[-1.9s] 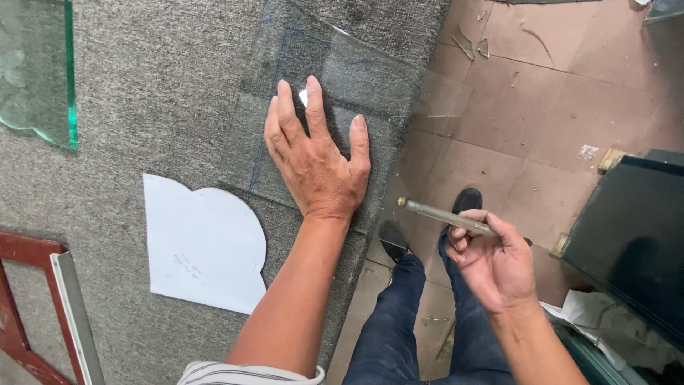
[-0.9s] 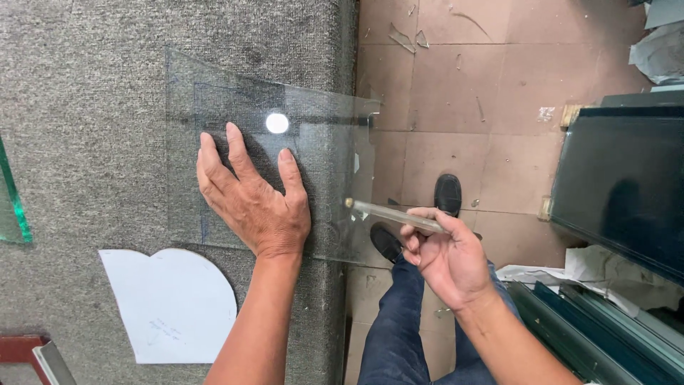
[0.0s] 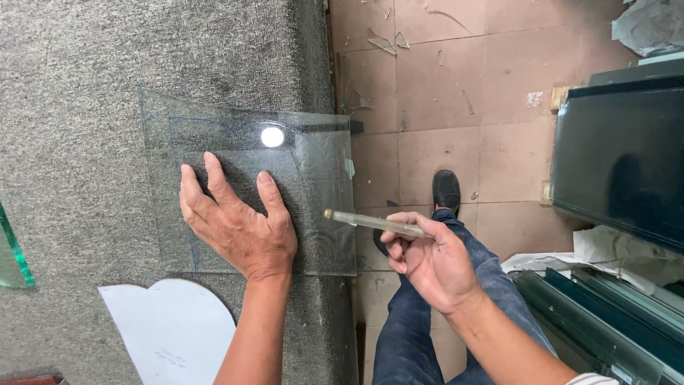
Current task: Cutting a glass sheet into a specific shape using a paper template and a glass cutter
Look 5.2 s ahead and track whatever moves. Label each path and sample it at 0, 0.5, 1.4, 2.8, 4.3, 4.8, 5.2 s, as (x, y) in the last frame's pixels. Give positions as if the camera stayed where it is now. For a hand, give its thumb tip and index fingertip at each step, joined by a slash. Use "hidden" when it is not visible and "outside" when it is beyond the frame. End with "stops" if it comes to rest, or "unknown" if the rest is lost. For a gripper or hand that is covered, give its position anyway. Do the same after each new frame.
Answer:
clear glass sheet with blue marks: (251, 187) (237, 192) (245, 187) (255, 190) (248, 196) (248, 199) (274, 212)
glass cutter with brass end: (379, 224) (386, 218) (388, 213) (390, 174) (424, 207) (392, 214) (424, 279)
left hand: (261, 174)/(209, 157) (257, 179)/(200, 163) (259, 176)/(205, 159) (260, 175)/(205, 157) (254, 192)/(212, 164) (264, 195)/(223, 165) (293, 213)/(272, 171)
right hand: (419, 220)/(393, 220) (423, 215)/(398, 217) (424, 213)/(397, 211) (429, 168)/(405, 171) (478, 169)/(428, 194) (338, 185)/(346, 203) (396, 214)/(396, 254)

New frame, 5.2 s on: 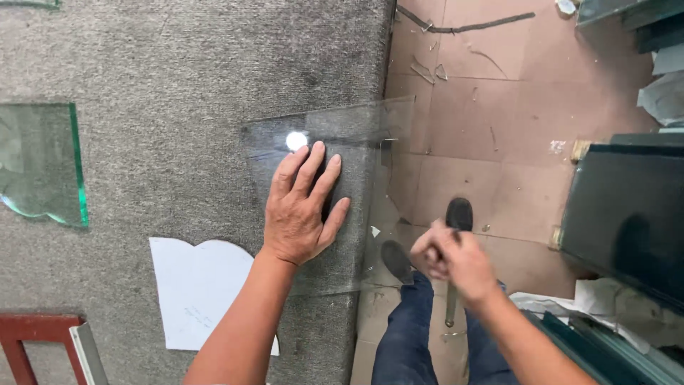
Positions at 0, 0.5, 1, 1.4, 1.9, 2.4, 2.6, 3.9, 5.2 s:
clear glass sheet with blue marks: (333, 195) (338, 191) (334, 192) (337, 193) (335, 194) (335, 194) (336, 193) (340, 189) (331, 175)
glass cutter with brass end: (452, 280) (454, 185) (444, 182) (448, 189) (445, 185) (442, 191) (440, 189) (449, 162) hidden
left hand: (349, 199)/(340, 159) (350, 196)/(341, 157) (349, 200)/(338, 159) (350, 198)/(341, 157) (349, 199)/(338, 158) (350, 200)/(339, 160) (349, 199)/(340, 159) (350, 196)/(343, 155) (322, 188)/(280, 157)
right hand: (435, 218)/(429, 254) (518, 151)/(468, 179) (507, 149)/(465, 176) (511, 155)/(467, 182) (510, 160)/(466, 182) (504, 174)/(462, 191) (501, 176)/(460, 189) (505, 160)/(461, 168) unknown

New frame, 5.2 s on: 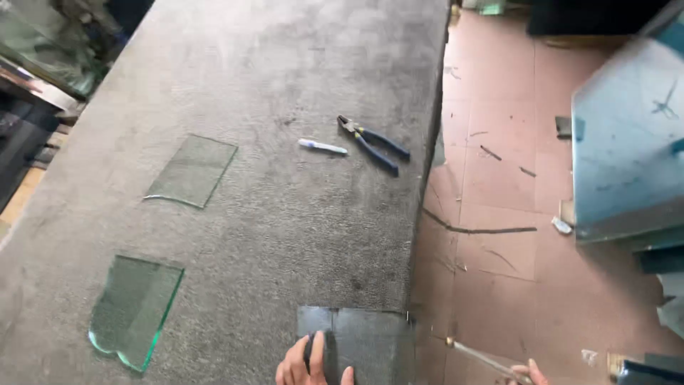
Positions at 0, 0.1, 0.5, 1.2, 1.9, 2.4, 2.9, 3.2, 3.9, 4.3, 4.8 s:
clear glass sheet with blue marks: (361, 348) (359, 335) (343, 345) (316, 364) (308, 352) (321, 355) (326, 361) (328, 354) (327, 354) (338, 372) (337, 364)
glass cutter with brass end: hidden hidden hidden (349, 238) (338, 204) (338, 204) (338, 204) (338, 204) (338, 204) hidden hidden
blue-handled pliers: (370, 142) (370, 142) (370, 142) (370, 142) (390, 129) (462, 147) (482, 365) (457, 364) (456, 368) outside outside
left hand: (352, 358)/(324, 326) (345, 349)/(307, 325) unknown

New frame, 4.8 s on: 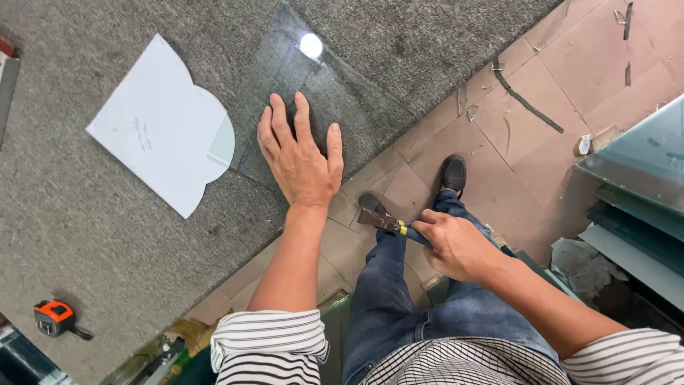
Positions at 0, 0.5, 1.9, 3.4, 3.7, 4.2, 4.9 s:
clear glass sheet with blue marks: (312, 126) (315, 126) (313, 125) (326, 115) (323, 117) (325, 121) (327, 127)
blue-handled pliers: (403, 228) (403, 227) (423, 214) (443, 190) (436, 184) (437, 184) (430, 178)
left hand: (335, 126)/(301, 97) (334, 126)/(301, 97) (344, 133)/(322, 93) (344, 129)/(325, 87) stops
right hand: (430, 251)/(425, 240) (425, 250)/(418, 236) (433, 244)/(434, 237) (468, 213)/(450, 203) (465, 202)/(456, 198) (467, 202)/(458, 201) (454, 203)/(449, 199)

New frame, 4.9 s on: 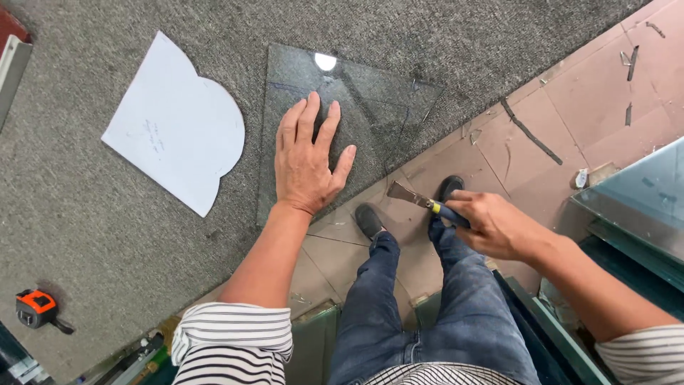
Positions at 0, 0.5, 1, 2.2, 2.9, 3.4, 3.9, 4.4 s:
clear glass sheet with blue marks: (337, 144) (335, 156) (331, 154) (328, 149) (326, 153) (322, 144) (307, 159) (312, 96)
blue-handled pliers: (436, 206) (414, 236) (423, 215) (445, 195) (428, 252) (384, 261) (403, 247) (661, 16)
left hand: (352, 146)/(335, 103) (351, 161)/(349, 117) (352, 165)/(353, 122) (351, 165)/(352, 120) (349, 166)/(347, 125) (348, 164)/(345, 123) (314, 130)/(276, 99) (308, 102)/(273, 115)
right hand: (456, 231)/(451, 226) (435, 262)/(434, 258) (444, 242)/(440, 239) (460, 222)/(459, 223) (443, 277)/(435, 273) (399, 288)/(396, 281) (413, 261)/(421, 264) (611, 59)/(627, 55)

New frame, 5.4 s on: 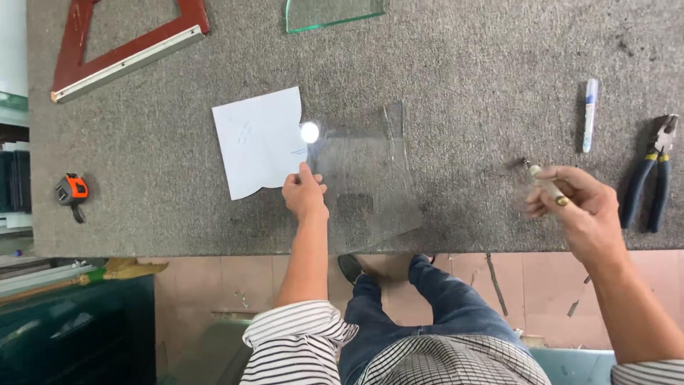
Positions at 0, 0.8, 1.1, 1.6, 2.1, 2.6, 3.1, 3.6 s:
glass cutter with brass end: (546, 183) (507, 219) (475, 221) (462, 226) (436, 225) (433, 218) (432, 227) (516, 242)
left hand: (300, 164)/(309, 180) (314, 181)/(299, 193) (317, 185)/(303, 191) (318, 184)/(302, 190) (319, 185)/(301, 190) (318, 185)/(301, 190) (318, 186)/(303, 190) (318, 169)/(310, 180)
right hand: (545, 196)/(534, 179) (486, 208)/(483, 207) (460, 213)/(460, 207) (443, 213)/(443, 211) (429, 212)/(425, 211) (427, 206)/(429, 208) (429, 214)/(431, 219) (487, 235)/(485, 235)

